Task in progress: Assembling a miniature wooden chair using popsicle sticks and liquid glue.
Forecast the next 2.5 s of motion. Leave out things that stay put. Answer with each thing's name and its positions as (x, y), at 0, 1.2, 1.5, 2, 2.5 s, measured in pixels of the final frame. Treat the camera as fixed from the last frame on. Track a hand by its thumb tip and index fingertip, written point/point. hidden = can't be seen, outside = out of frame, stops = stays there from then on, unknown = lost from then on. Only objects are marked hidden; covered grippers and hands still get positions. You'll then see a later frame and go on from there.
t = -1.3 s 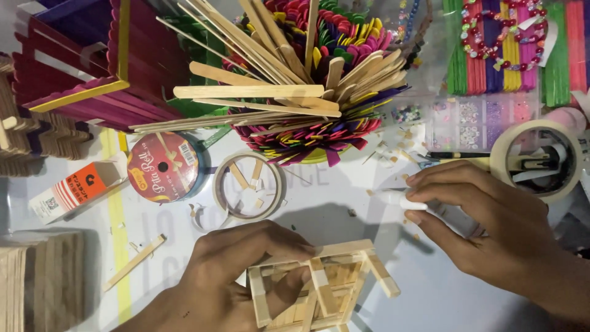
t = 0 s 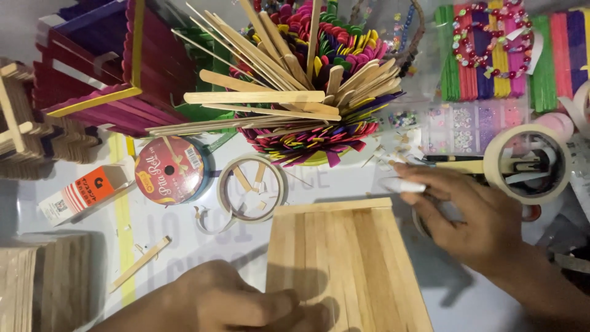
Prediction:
miniature wooden popsicle-stick chair: (341, 272) (326, 278) (313, 278) (326, 278) (363, 279)
left hand: (292, 296)/(321, 309) (239, 313)/(229, 288) (236, 282)/(220, 262) (250, 262)/(224, 244) (309, 278)/(282, 265)
right hand: (406, 193)/(408, 174) (397, 195)/(405, 157) (395, 188)/(408, 153) (478, 331)/(508, 267) (398, 293)/(397, 273)

